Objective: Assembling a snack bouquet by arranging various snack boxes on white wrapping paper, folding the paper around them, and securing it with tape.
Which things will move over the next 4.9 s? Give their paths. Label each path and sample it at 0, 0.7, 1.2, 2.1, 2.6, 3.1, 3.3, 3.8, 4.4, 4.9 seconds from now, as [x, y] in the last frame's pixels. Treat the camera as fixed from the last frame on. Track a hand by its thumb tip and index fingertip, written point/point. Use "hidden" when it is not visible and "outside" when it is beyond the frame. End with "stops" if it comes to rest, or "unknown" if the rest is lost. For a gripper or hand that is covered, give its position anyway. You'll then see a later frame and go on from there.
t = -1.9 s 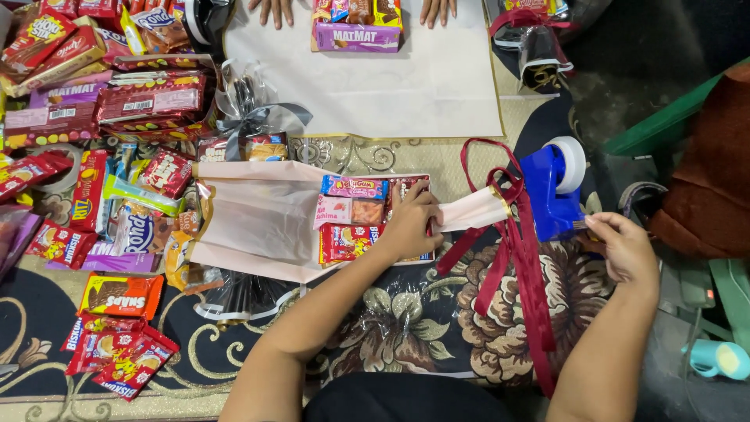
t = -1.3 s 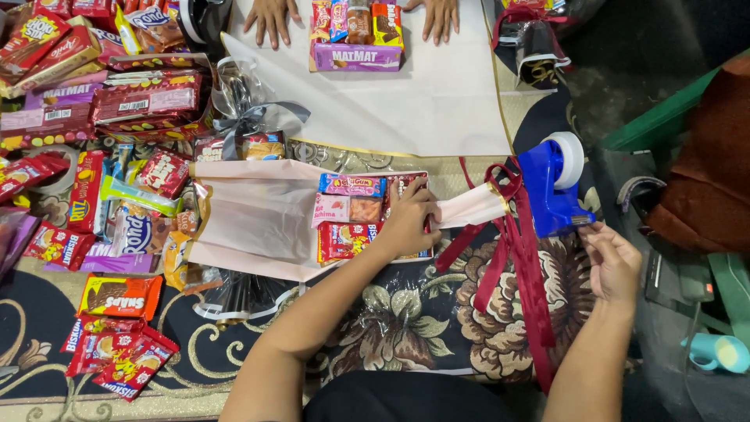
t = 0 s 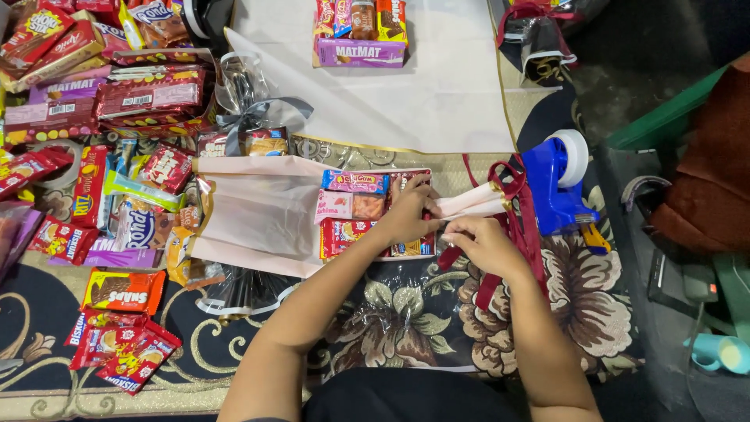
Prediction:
right hand: [447, 237]/[443, 234] [433, 233]/[439, 234] [442, 236]/[442, 232] [442, 235]/[448, 228] [457, 229]/[464, 231] [470, 228]/[474, 226] [473, 239]/[480, 232] [478, 223]/[476, 225] [491, 191]/[493, 207] [482, 215]/[473, 211]

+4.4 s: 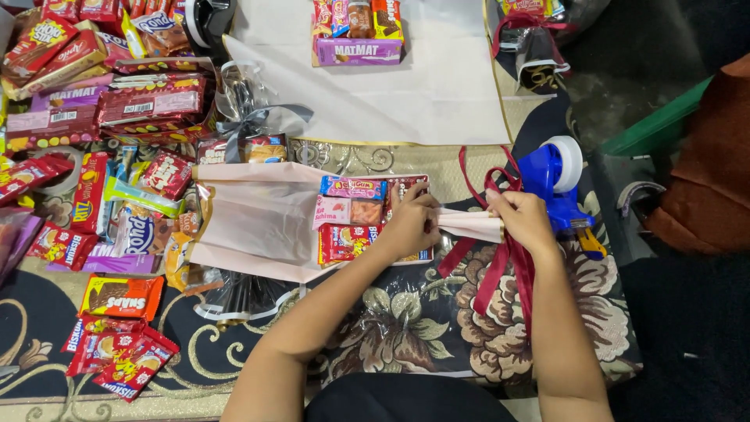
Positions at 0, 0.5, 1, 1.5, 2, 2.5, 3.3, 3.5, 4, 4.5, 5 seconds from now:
left hand: [434, 233]/[433, 231] [435, 234]/[434, 231] [434, 232]/[432, 230] [436, 232]/[434, 228] [433, 233]/[434, 208] [433, 228]/[433, 220] stops
right hand: [485, 196]/[488, 212] [477, 220]/[468, 217] [463, 213]/[465, 207] [450, 228]/[446, 220] [445, 222]/[446, 227] [443, 229]/[445, 227] [443, 228]/[446, 226] [446, 222]/[445, 222] [472, 225]/[475, 228] [462, 220]/[462, 220] [481, 220]/[484, 210]

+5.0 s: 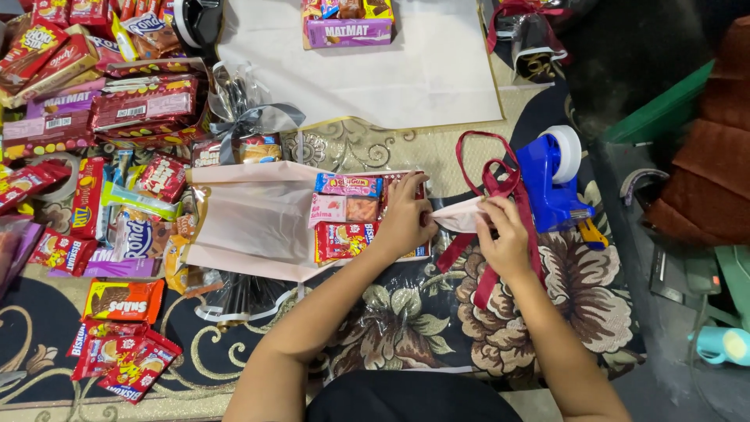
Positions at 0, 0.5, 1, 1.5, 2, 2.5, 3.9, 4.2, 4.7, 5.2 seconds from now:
right hand: [478, 215]/[480, 205] [464, 224]/[470, 208] [471, 217]/[474, 204] [581, 198]/[587, 198] [582, 203]/[581, 208] [594, 230]/[593, 223] [435, 224]/[434, 220] stops

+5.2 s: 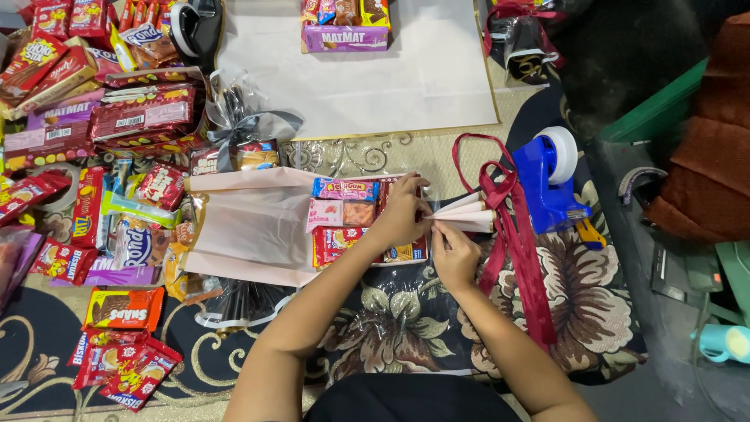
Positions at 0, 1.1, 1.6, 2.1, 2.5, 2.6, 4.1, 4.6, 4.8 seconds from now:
left hand: [429, 224]/[429, 218] [426, 220]/[427, 218] [425, 215]/[426, 215] [422, 214]/[425, 215] [425, 209]/[427, 209] [427, 208]/[427, 207] [358, 227]/[363, 215] [354, 280]/[353, 265] [369, 290]/[369, 274]
right hand: [433, 226]/[432, 222] [435, 220]/[447, 226] [428, 221]/[436, 210] [429, 221]/[436, 216] [427, 220]/[432, 218] [427, 220]/[433, 222] [437, 234]/[433, 214] [431, 221]/[430, 223] [435, 224]/[428, 218]

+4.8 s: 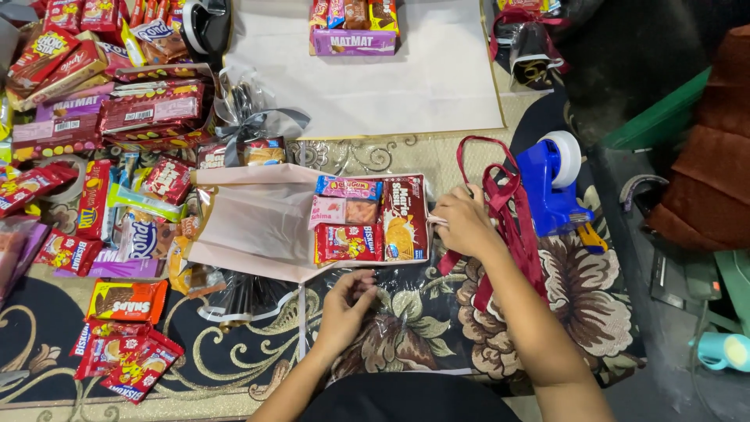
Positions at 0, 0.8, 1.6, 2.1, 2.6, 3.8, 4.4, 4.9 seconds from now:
snack bundle in pale pink wrapping paper: [348, 219] [346, 220] [383, 203] [393, 191] [389, 225] [395, 233] stops
left hand: [373, 289]/[373, 272] [364, 279]/[364, 265] [370, 249]/[365, 242] [365, 152]/[358, 166] [388, 174]/[373, 185] [422, 196]/[420, 192] [422, 194]/[419, 199] [427, 207]/[428, 174]
right hand: [440, 225]/[433, 219] [368, 169]/[400, 180] [428, 176]/[419, 185] [411, 231]/[394, 234] [367, 278]/[361, 267] [439, 197]/[440, 201] [439, 222]/[434, 220] [439, 226]/[432, 219]

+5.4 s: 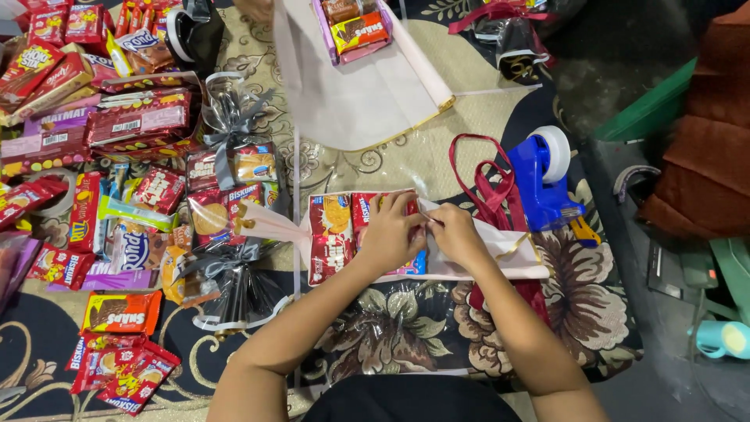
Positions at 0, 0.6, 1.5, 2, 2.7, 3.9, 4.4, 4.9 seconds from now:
left hand: [420, 235]/[423, 226] [420, 229]/[425, 208] [419, 230]/[418, 215] [418, 234]/[416, 219] [420, 228]/[414, 225] [419, 229]/[414, 225] [419, 229]/[415, 226] [417, 233]/[421, 221]
right hand: [431, 224]/[426, 218] [427, 229]/[419, 223] [433, 224]/[423, 213] [516, 187]/[523, 177] [568, 202]/[572, 203] [586, 215]/[587, 218] [564, 232]/[566, 232] [463, 202]/[462, 203]

